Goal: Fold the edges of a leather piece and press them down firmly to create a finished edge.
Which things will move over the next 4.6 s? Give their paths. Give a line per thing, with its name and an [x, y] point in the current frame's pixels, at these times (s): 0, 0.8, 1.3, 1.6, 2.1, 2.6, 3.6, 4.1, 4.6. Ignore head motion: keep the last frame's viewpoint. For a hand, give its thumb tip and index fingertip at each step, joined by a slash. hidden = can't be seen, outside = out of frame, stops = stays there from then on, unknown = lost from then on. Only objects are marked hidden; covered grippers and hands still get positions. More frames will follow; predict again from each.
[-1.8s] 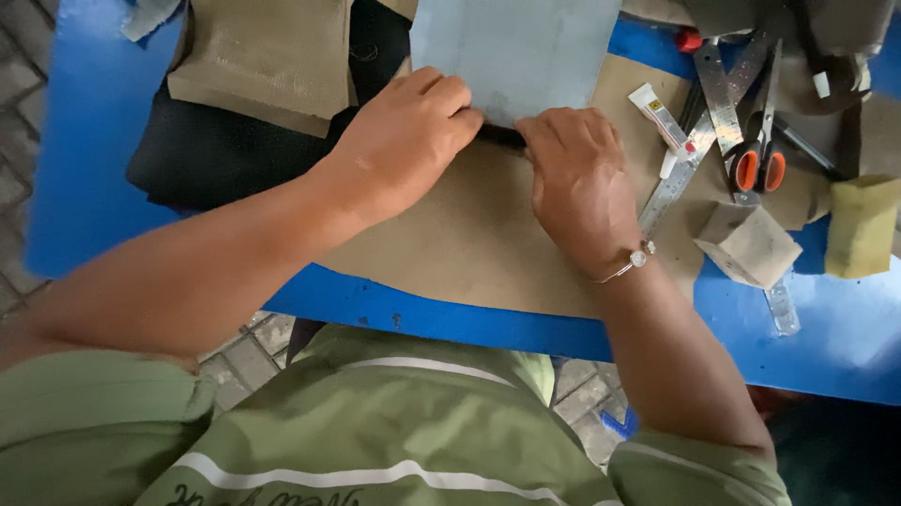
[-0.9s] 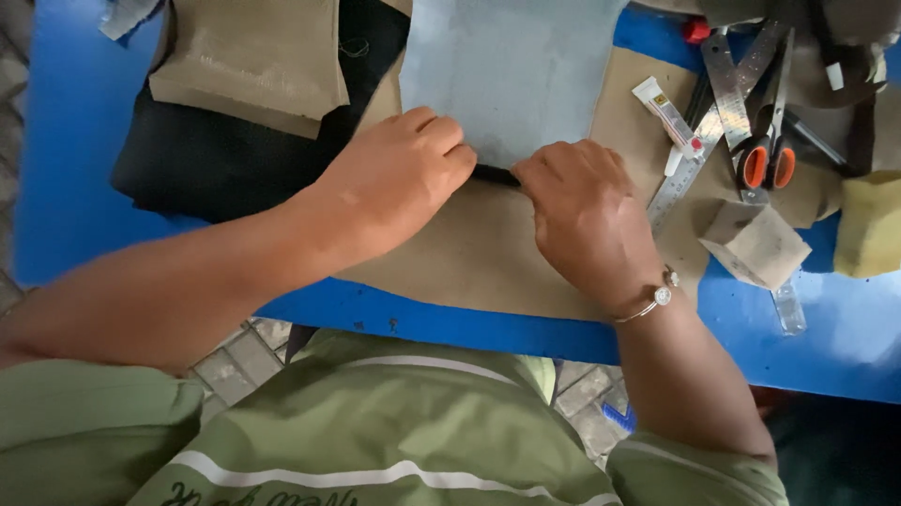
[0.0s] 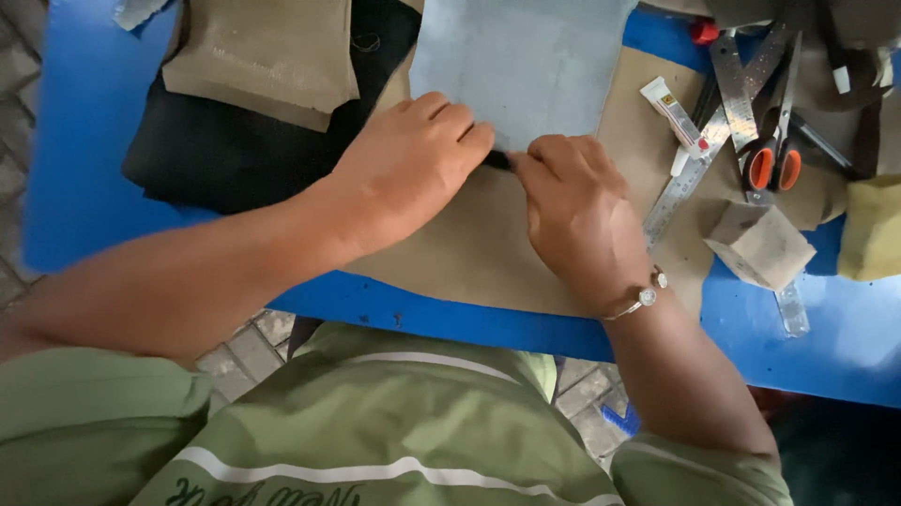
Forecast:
gray leather piece with black folded edge: [517, 70] [519, 70] [519, 68] [518, 66] [519, 63] [520, 63] [516, 49] stops
left hand: [441, 152]/[455, 161] [467, 188]/[489, 169] [487, 150]/[481, 125] [475, 136]/[459, 114] [454, 144]/[461, 144] [447, 136]/[445, 151] [473, 139]/[493, 110] [479, 147]/[491, 123] [480, 152]/[489, 116]
right hand: [533, 171]/[514, 156] [538, 163]/[521, 138] [553, 176]/[527, 153] [549, 162]/[522, 149] [554, 172]/[524, 153] [529, 163]/[519, 156] [550, 157]/[523, 121] [538, 156]/[517, 124] [547, 152]/[520, 119]

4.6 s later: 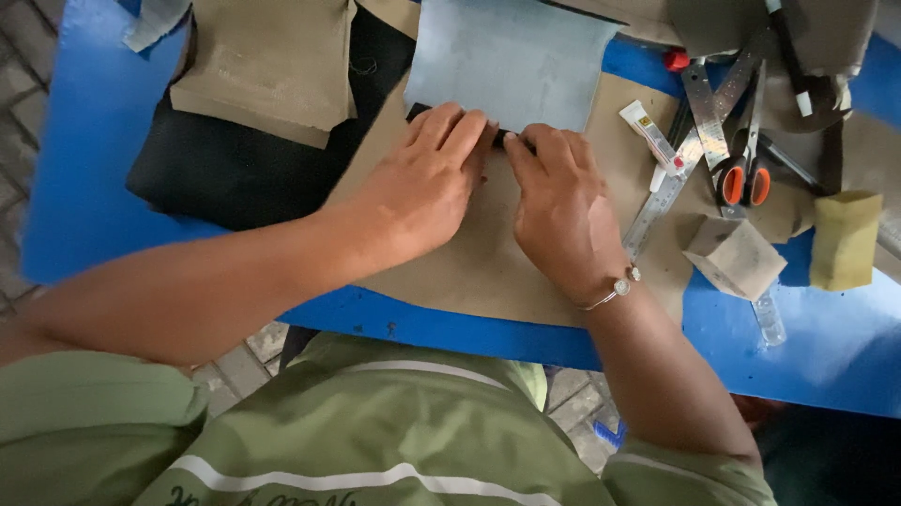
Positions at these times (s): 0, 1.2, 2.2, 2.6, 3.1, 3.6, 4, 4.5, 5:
gray leather piece with black folded edge: [507, 70] [508, 59] [509, 43] [507, 69] [506, 86] [492, 107] [501, 100] outside [510, 32]
left hand: [472, 169]/[480, 136] [476, 150]/[497, 80] [470, 106]/[487, 99] [469, 135]/[471, 127] [471, 175]/[460, 157] [449, 39]/outside outside outside [441, 169]/[438, 138]
right hand: [534, 169]/[508, 138] [503, 164]/[522, 85] [502, 139]/[529, 61] [509, 182]/[511, 126] [520, 181]/[529, 178] [534, 132]/[543, 96] [628, 23]/[614, 12] [579, 7]/outside [505, 181]/[524, 163]

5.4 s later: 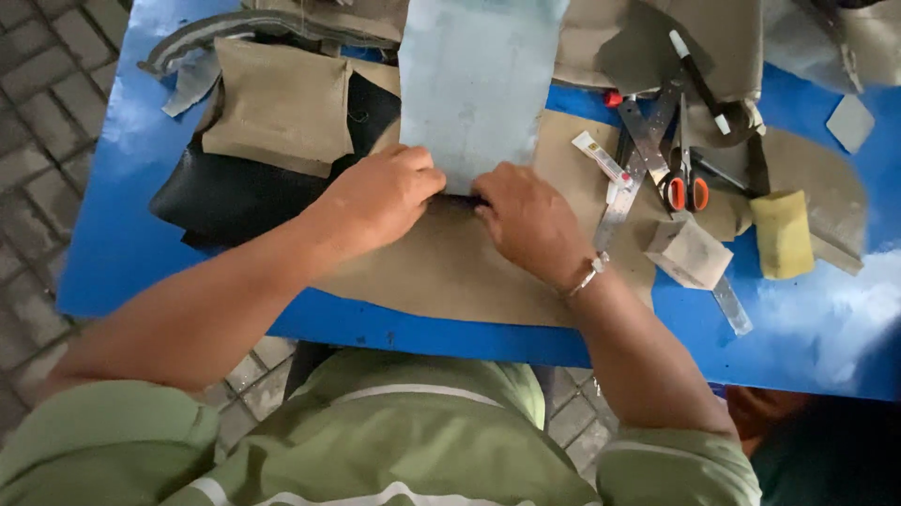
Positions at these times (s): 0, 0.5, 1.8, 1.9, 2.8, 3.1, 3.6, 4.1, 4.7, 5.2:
gray leather piece with black folded edge: [474, 93] [475, 107] [477, 116] [475, 116] [474, 110] [472, 108] [475, 114] stops
left hand: [420, 196]/[418, 195] [434, 219]/[415, 216] [445, 197]/[431, 187] [443, 195]/[436, 183] [425, 197]/[418, 212] [432, 197]/[432, 205] [422, 208]/[421, 223] [433, 212]/[425, 209] [438, 220]/[433, 224] [437, 192]/[426, 196]
right hand: [478, 204]/[487, 190] [492, 219]/[502, 223] [495, 200]/[494, 195] [496, 201]/[493, 193] [484, 208]/[485, 221] [485, 207]/[487, 216] [486, 211]/[488, 222] [487, 211]/[486, 218] [473, 216]/[482, 213] [484, 201]/[485, 201]

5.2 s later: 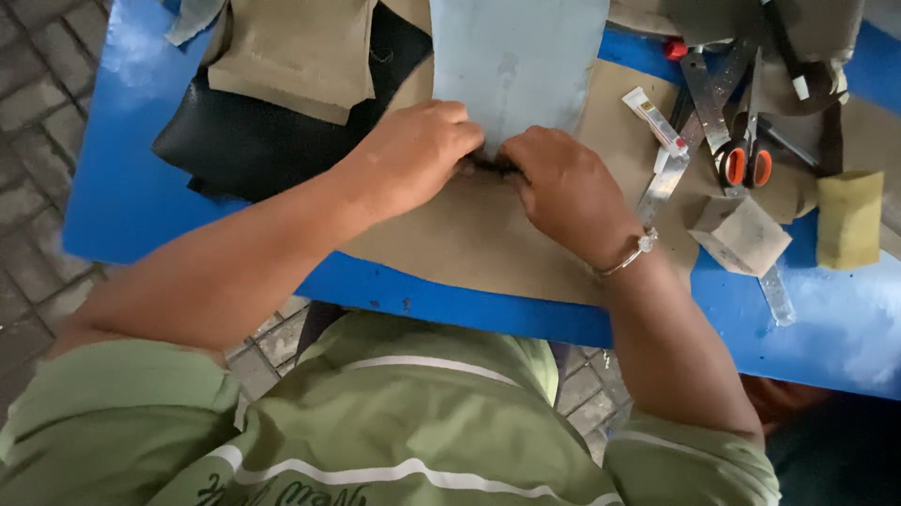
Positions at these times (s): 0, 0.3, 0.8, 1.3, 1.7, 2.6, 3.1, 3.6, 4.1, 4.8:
gray leather piece with black folded edge: [514, 67] [513, 66] [517, 48] [520, 39] [518, 43] [517, 39] [517, 49] [514, 45] [517, 50] [514, 55]
left hand: [465, 155]/[452, 159] [469, 153]/[463, 157] [467, 152]/[457, 159] [451, 150]/[446, 157] [456, 144]/[443, 148] [460, 152]/[437, 146] [483, 196]/[483, 175] [476, 193]/[467, 183] [475, 188]/[465, 195] [472, 199]/[457, 201]
right hand: [516, 169]/[518, 169] [517, 163]/[519, 153] [521, 166]/[523, 154] [517, 178]/[520, 158] [527, 156]/[528, 164] [528, 156]/[532, 164] [528, 151]/[533, 165] [523, 161]/[523, 171] [524, 171]/[526, 183] [520, 174]/[522, 188]

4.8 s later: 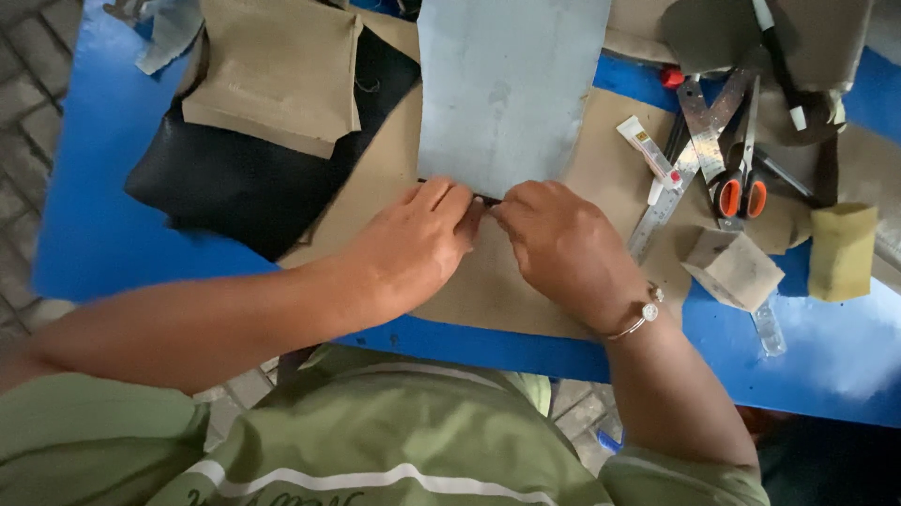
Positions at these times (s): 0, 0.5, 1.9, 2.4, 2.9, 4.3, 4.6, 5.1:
left hand: [462, 235]/[447, 236] [464, 240]/[449, 236] [440, 207]/[440, 224] [438, 184]/[425, 212] [442, 190]/[442, 201] [433, 180]/[440, 189] [425, 176]/[429, 191] [436, 180]/[438, 198]
right hand: [511, 214]/[513, 226] [513, 212]/[514, 224] [508, 215]/[515, 223] [512, 205]/[520, 216] [511, 202]/[523, 214] [529, 187]/[527, 206] [531, 188]/[529, 211] [519, 201]/[525, 201]

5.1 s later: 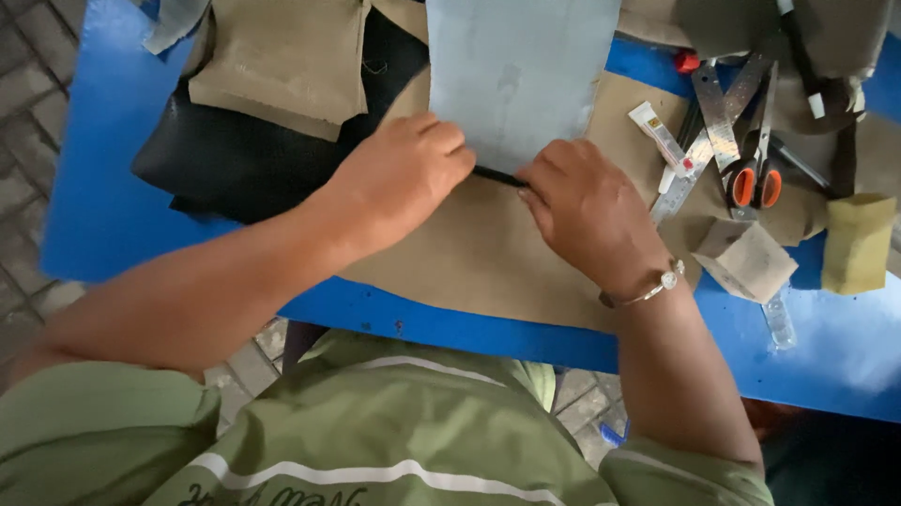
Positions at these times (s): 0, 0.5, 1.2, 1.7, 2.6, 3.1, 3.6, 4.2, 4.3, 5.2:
gray leather piece with black folded edge: [517, 76] [520, 71] [519, 68] [518, 62] [516, 84] [514, 94] [513, 90] [513, 83] [513, 81] [523, 54]
left hand: [442, 165]/[443, 183] [442, 157]/[442, 170] [440, 151]/[445, 161] [445, 142]/[437, 155] [435, 161]/[439, 176] [452, 182]/[461, 189] [429, 171]/[443, 187] [432, 165]/[457, 169] [439, 163]/[456, 166] [477, 183]/[471, 184]
right hand: [525, 188]/[531, 187] [542, 171]/[547, 194] [540, 173]/[539, 184] [529, 173]/[534, 169] [536, 175]/[539, 196] [542, 185]/[537, 187] [535, 181]/[530, 186] [550, 176]/[528, 175] [544, 176]/[530, 173] [528, 190]/[521, 183]

